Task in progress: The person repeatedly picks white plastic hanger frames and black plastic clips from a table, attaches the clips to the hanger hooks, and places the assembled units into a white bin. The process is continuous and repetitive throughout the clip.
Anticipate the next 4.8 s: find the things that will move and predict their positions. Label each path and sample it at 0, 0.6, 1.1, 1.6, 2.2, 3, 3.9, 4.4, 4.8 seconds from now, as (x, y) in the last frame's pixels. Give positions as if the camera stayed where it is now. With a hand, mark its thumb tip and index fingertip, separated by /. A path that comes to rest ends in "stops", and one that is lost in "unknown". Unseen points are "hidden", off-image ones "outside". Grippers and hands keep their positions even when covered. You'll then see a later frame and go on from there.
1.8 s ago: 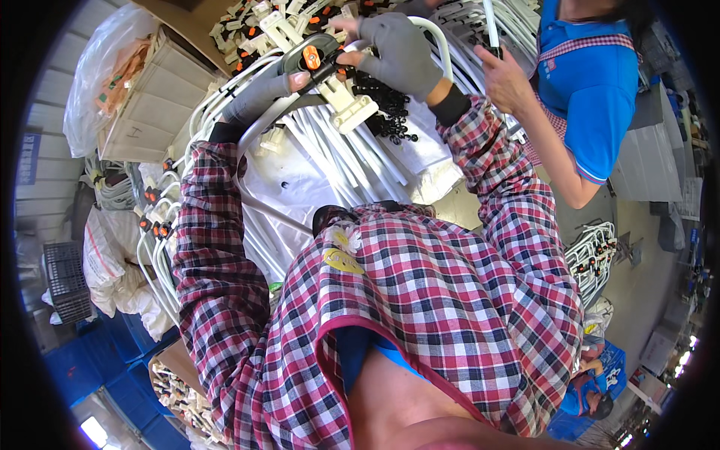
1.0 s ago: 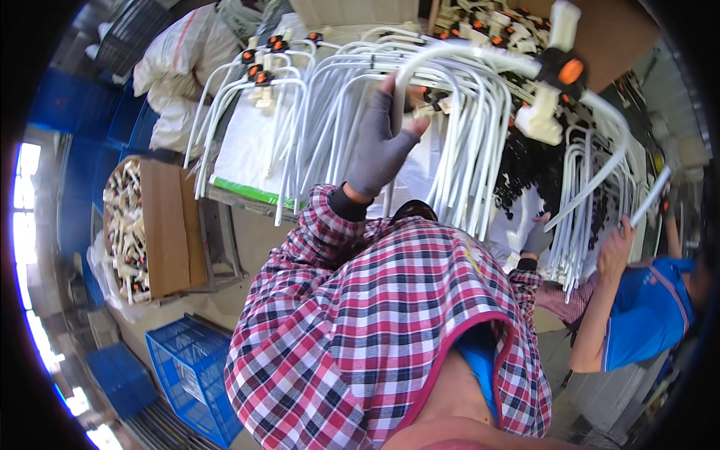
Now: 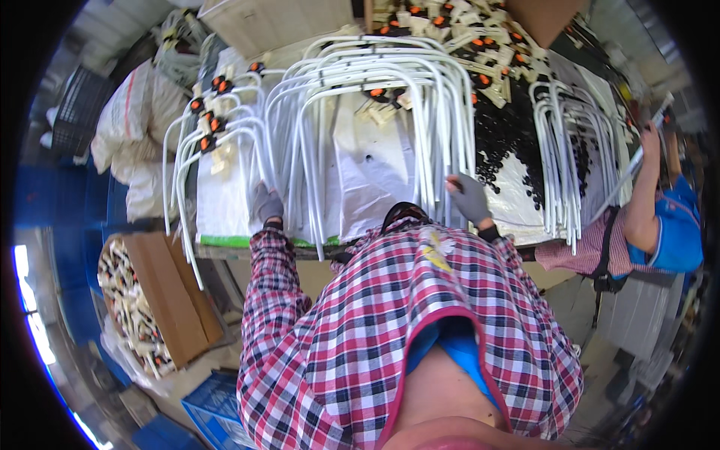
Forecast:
white U-shaped tube frame: hidden (363, 90) outside (386, 56) (262, 60) (293, 55) (393, 31) (447, 40) (340, 39)
small black plastic clip: hidden hidden hidden hidden hidden (516, 160) (523, 102) hidden hidden
left hand: (273, 187)/(261, 183) (277, 182)/(256, 169) (242, 19)/(178, 5) (393, 58)/(386, 61) (252, 91)/(247, 105) (272, 83)/(273, 83) (387, 54)/(388, 26) (457, 59)/(457, 34) (343, 44)/(342, 37)
right hand: (449, 187)/(450, 181) (435, 162)/(436, 167) (524, 147)/(490, 161) (528, 151)/(527, 153) (500, 138)/(496, 131) (516, 168)/(506, 164) (517, 101)/(507, 113) (448, 53)/(453, 45) (494, 76)/(502, 83)

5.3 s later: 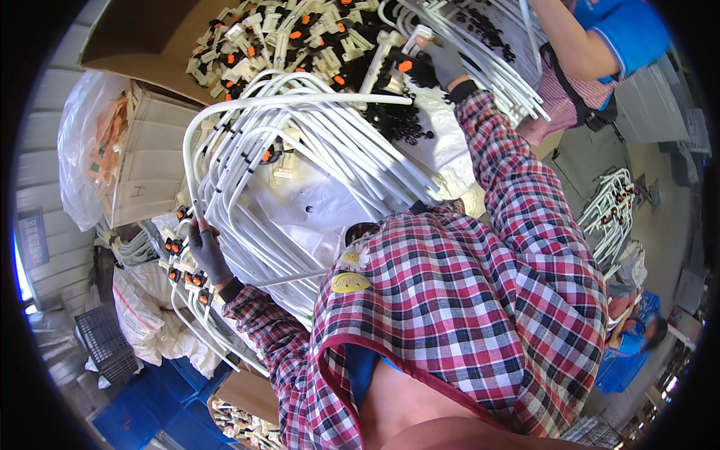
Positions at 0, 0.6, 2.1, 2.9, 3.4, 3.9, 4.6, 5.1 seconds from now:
white U-shaped tube frame: (199, 216) (189, 250) (191, 222) (184, 225) (224, 149) (296, 120) (305, 115) (279, 122)
black and cream clamp with orange button: (399, 65) (400, 96) (193, 231) (182, 236) (213, 159) (292, 113) (298, 111) (281, 107)
small black plastic clip: hidden hidden hidden (425, 112) (346, 41) (320, 104) hidden hidden
left hand: (200, 219)/(203, 214) (198, 267)/(200, 259) (209, 231)/(195, 223) (198, 234)/(188, 222) (234, 172)/(236, 158) (305, 157)/(305, 94) (312, 146)/(302, 102) (300, 143)/(301, 97)
right hand: (418, 42)/(415, 44) (400, 64)/(390, 70) (430, 105)/(423, 97) (422, 121)/(410, 112) (331, 62)/(337, 47) (335, 109)/(340, 78) (355, 71)/(355, 54) (412, 147)/(419, 143)

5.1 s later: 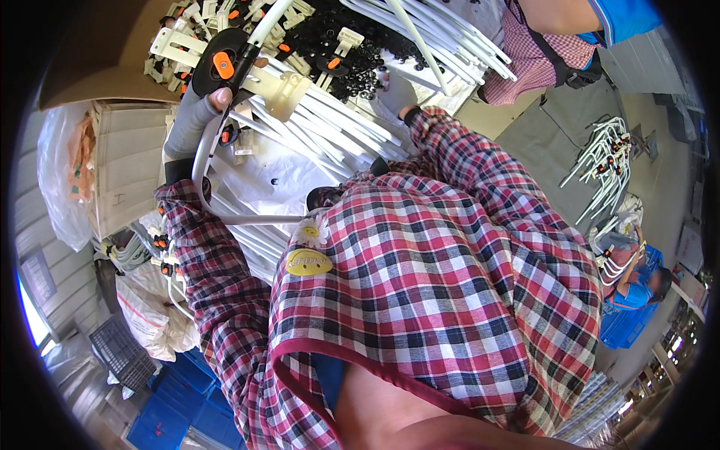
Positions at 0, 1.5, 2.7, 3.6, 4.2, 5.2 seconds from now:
white U-shaped tube frame: (234, 83) (254, 64) (179, 380) (202, 287) (202, 287) hidden
white U-shaped tube frame: hidden hidden hidden (223, 141) (116, 183) (168, 232)
black and cream clamp with orange button: (223, 64) (226, 58) hidden (202, 289) (202, 289) hidden
left hand: (231, 91)/(239, 48) (219, 76)/(244, 44) (205, 253)/(150, 284) (272, 258)/(252, 265) (248, 265)/(229, 281) (179, 241)/(183, 241)
right hand: (379, 89)/(385, 84) (268, 52)/(241, 40) (291, 196)/(274, 193) (357, 126)/(354, 119) (302, 91)/(312, 126) (399, 40)/(403, 26)

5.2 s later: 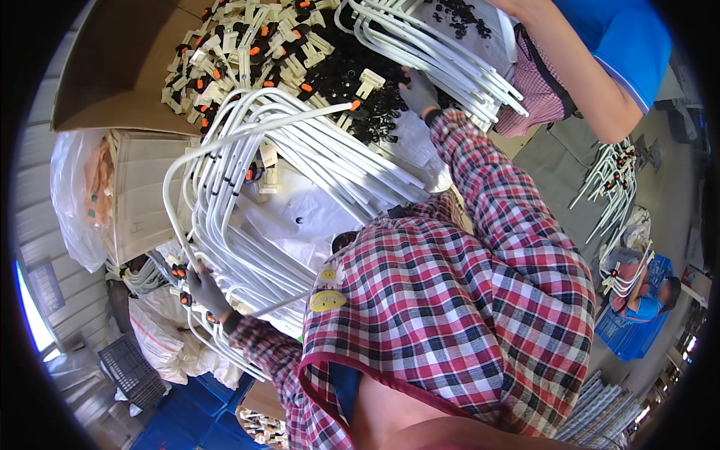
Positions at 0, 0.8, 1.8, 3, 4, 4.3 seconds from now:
white U-shaped tube frame: (189, 254) (186, 250) (187, 258) (197, 258) (188, 227) (231, 138)
black and cream clamp with orange button: hidden hidden hidden hidden (357, 81) (236, 84)
left hand: (199, 263)/(202, 264) (190, 250)/(189, 246) (195, 260)/(196, 257) (206, 264)/(203, 261) (193, 224)/(179, 216) (238, 145)/(213, 123)
right hand: (399, 85)/(403, 71) (394, 95)/(388, 92) (373, 106)/(368, 106) (365, 98)/(358, 96) (352, 87)/(346, 73) (248, 99)/(225, 93)

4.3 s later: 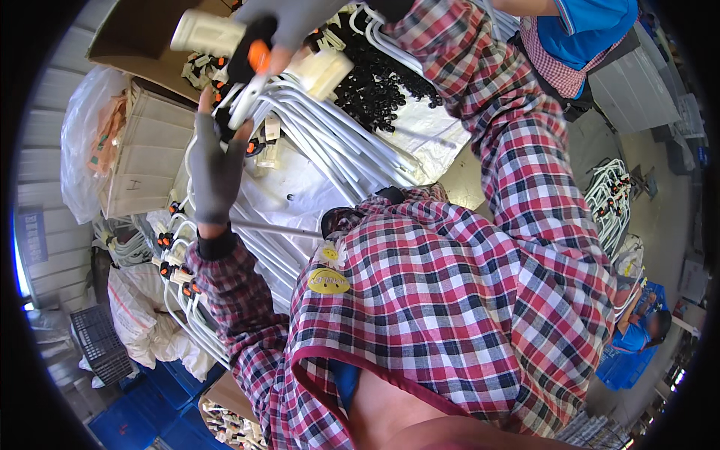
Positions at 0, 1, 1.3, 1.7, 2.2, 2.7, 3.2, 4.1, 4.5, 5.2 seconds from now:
white U-shaped tube frame: (236, 118) (172, 251) (174, 242) (192, 183) (277, 152) (310, 136) (277, 122) (275, 105) (282, 109) (275, 119)
black and cream clamp with orange button: (257, 54) (170, 262) (169, 252) (180, 185) (259, 139) (301, 124) (264, 111) (261, 98) (269, 98) (261, 107)
small black plastic clip: hidden hidden (405, 101) (345, 50) (296, 124) hidden hidden hidden hidden hidden
left hand: (243, 127)/(218, 99) (179, 255)/(173, 250) (179, 240)/(168, 229) (196, 197)/(194, 175) (275, 178)/(281, 111) (315, 168)/(315, 107) (281, 151)/(280, 92) (270, 129)/(274, 89) (279, 133)/(284, 91) (267, 144)/(276, 110)
right hand: (268, 73)/(241, 64) (390, 83)/(385, 78) (402, 104)/(390, 98) (338, 72)/(342, 60) (307, 104)/(319, 93) (425, 151)/(427, 144) (402, 132)/(402, 128) (388, 135)/(389, 132) (384, 245)/(370, 246) (304, 110)/(285, 91)

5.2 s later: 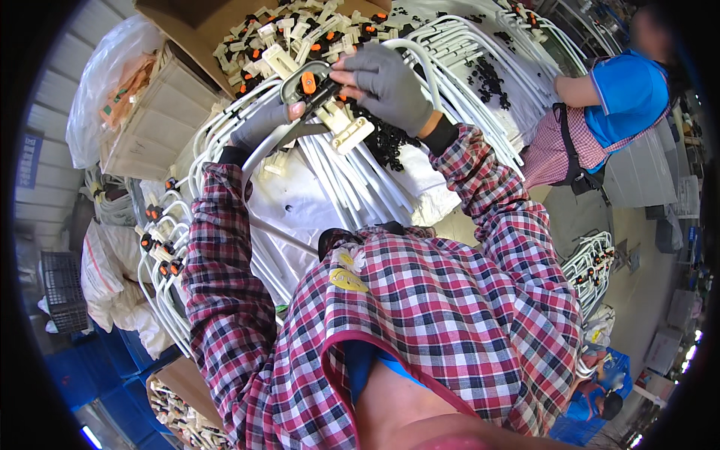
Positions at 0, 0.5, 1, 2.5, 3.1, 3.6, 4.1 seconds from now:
white U-shaped tube frame: (317, 94) (321, 102) (308, 88) (181, 319) (164, 299) hidden hidden
white U-shaped tube frame: hidden hidden hidden (245, 165) (245, 190) (313, 54) (188, 149)
black and cream clamp with orange button: (308, 82) (314, 87) (303, 79) (177, 319) (162, 302) hidden hidden
left hand: (308, 108)/(316, 91) (320, 118)/(330, 80) (268, 196)/(253, 177) (173, 306)/(177, 308) (165, 289)/(162, 305) (79, 285)/(66, 287) (191, 150)/(196, 140)
right hand: (343, 94)/(333, 75) (332, 91)/(346, 80) (435, 143)/(438, 145) (350, 225)/(354, 219) (329, 195)/(344, 204) (297, 125)/(306, 157) (408, 109)/(401, 122)

